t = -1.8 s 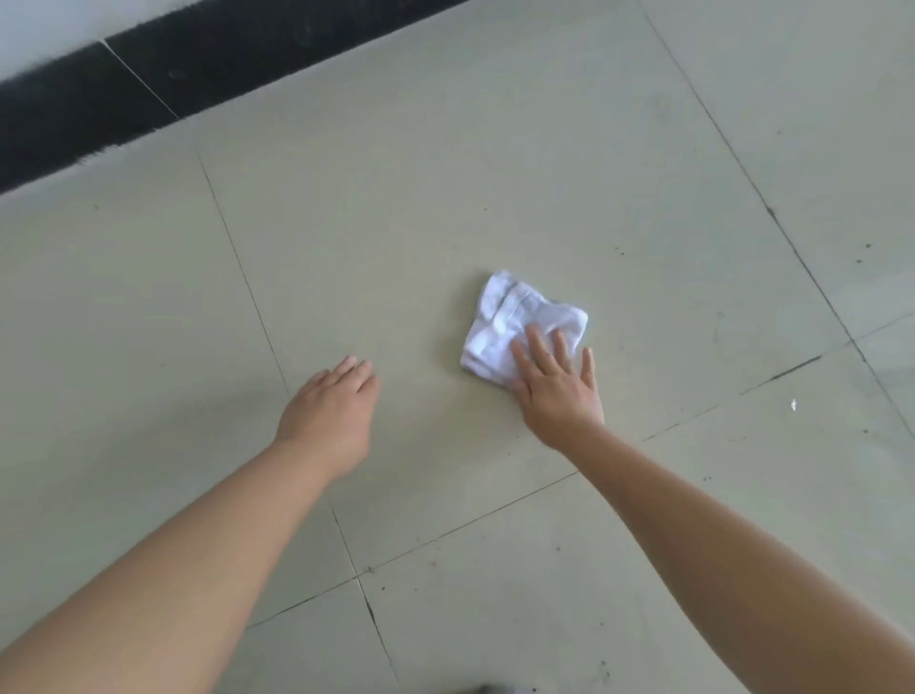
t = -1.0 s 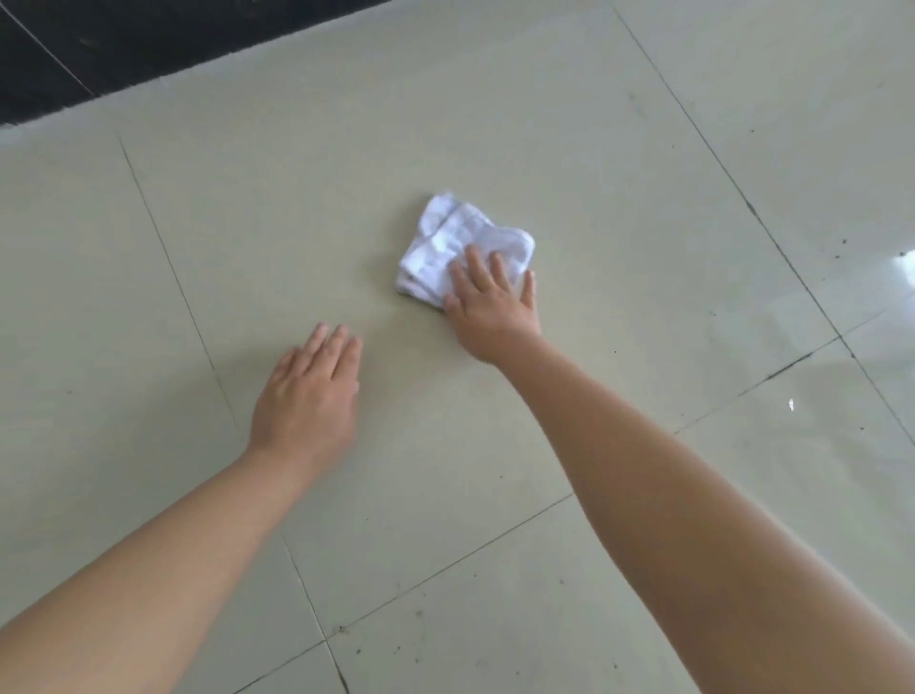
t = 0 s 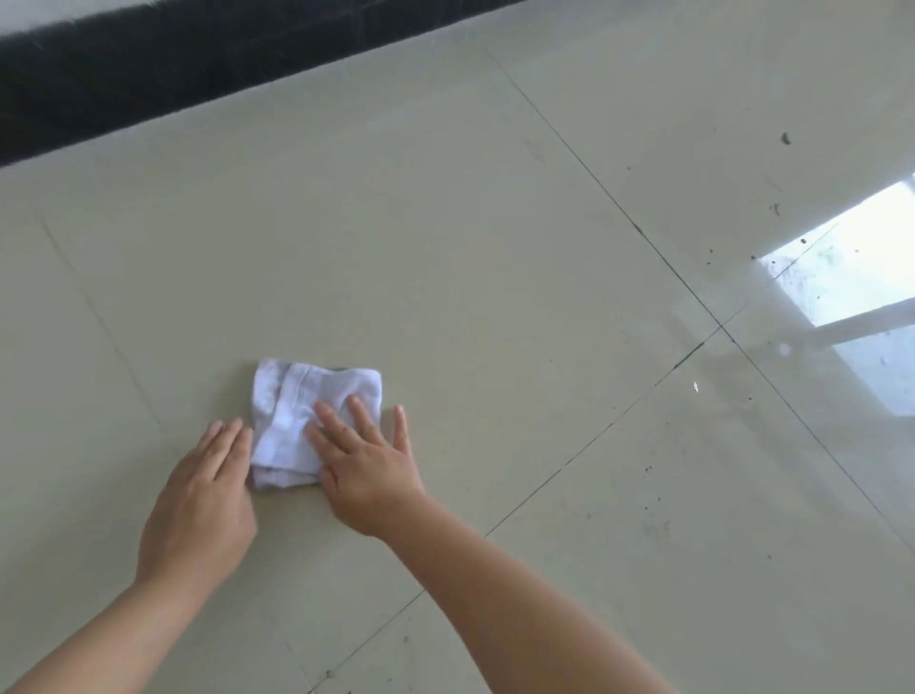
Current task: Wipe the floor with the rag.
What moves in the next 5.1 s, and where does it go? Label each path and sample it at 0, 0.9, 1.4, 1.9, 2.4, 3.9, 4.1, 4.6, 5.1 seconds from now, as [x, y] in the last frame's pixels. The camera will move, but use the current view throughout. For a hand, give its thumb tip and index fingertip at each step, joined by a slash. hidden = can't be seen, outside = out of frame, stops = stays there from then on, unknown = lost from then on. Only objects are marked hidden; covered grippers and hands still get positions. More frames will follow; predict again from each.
white folded rag: [313, 422] [379, 519] [419, 341] [407, 221] [629, 314] [479, 187] [485, 172] [383, 168] [246, 221]
left hand: [227, 485]/[222, 469] [354, 521]/[350, 458] [414, 343]/[395, 291] [397, 233]/[377, 194] [611, 327]/[597, 344] [471, 214]/[455, 161] [483, 190]/[466, 149] [379, 176]/[357, 153] [252, 247]/[212, 214]
right hand: [322, 462]/[308, 415] [403, 545]/[398, 485] [444, 349]/[428, 303] [430, 220]/[411, 180] [654, 320]/[647, 334] [506, 196]/[494, 152] [517, 177]/[498, 138] [409, 164]/[387, 135] [284, 212]/[241, 174]

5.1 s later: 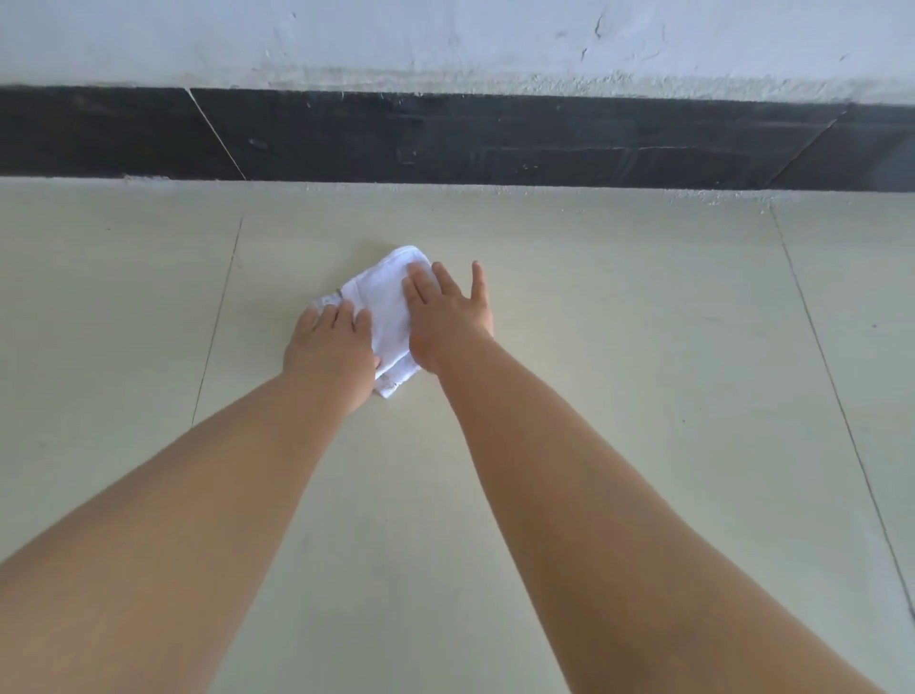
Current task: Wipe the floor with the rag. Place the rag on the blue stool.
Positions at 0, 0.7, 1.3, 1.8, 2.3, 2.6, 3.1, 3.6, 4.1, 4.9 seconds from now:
white folded rag: [383, 318] [400, 563] hidden hidden hidden hidden hidden hidden hidden hidden
left hand: [372, 347]/[359, 296] outside/[310, 687] unknown
right hand: [422, 328]/[407, 270] [467, 682]/[464, 615] unknown

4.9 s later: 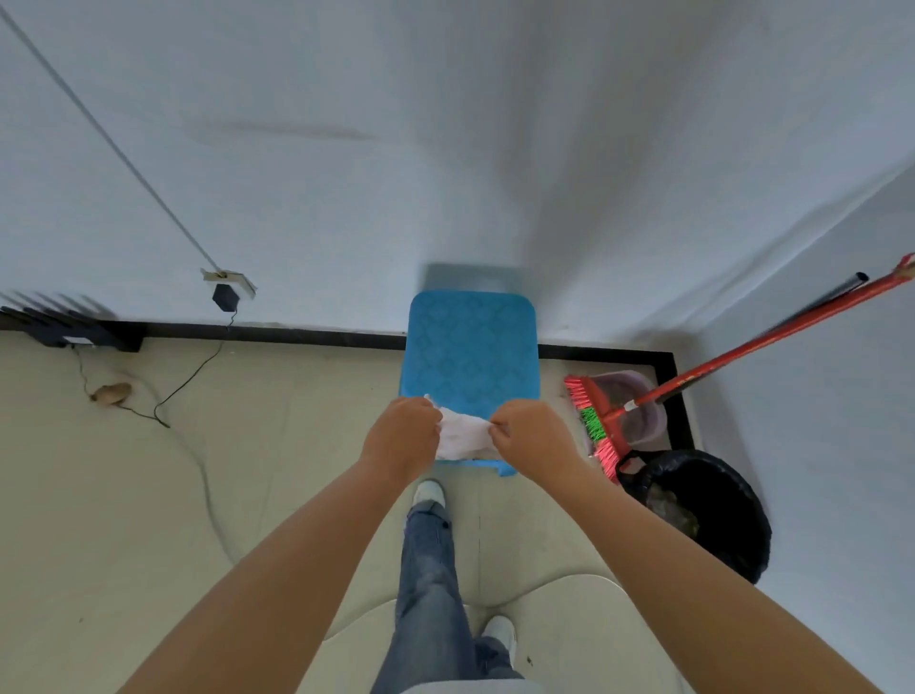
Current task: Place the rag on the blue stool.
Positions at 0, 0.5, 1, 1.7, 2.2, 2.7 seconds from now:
white folded rag: [465, 435] [465, 354] [474, 350] [472, 368] [470, 368] [468, 341]
left hand: [433, 408]/[439, 409] [451, 352]/[447, 352] [453, 339]/[438, 337] [449, 374]/[446, 374] [448, 379]/[445, 380] [447, 333]/[442, 339]
right hand: [496, 420]/[499, 431] [489, 361]/[491, 375] [499, 347]/[507, 352] [493, 367]/[503, 372] [497, 374]/[495, 378] [491, 329]/[491, 340]

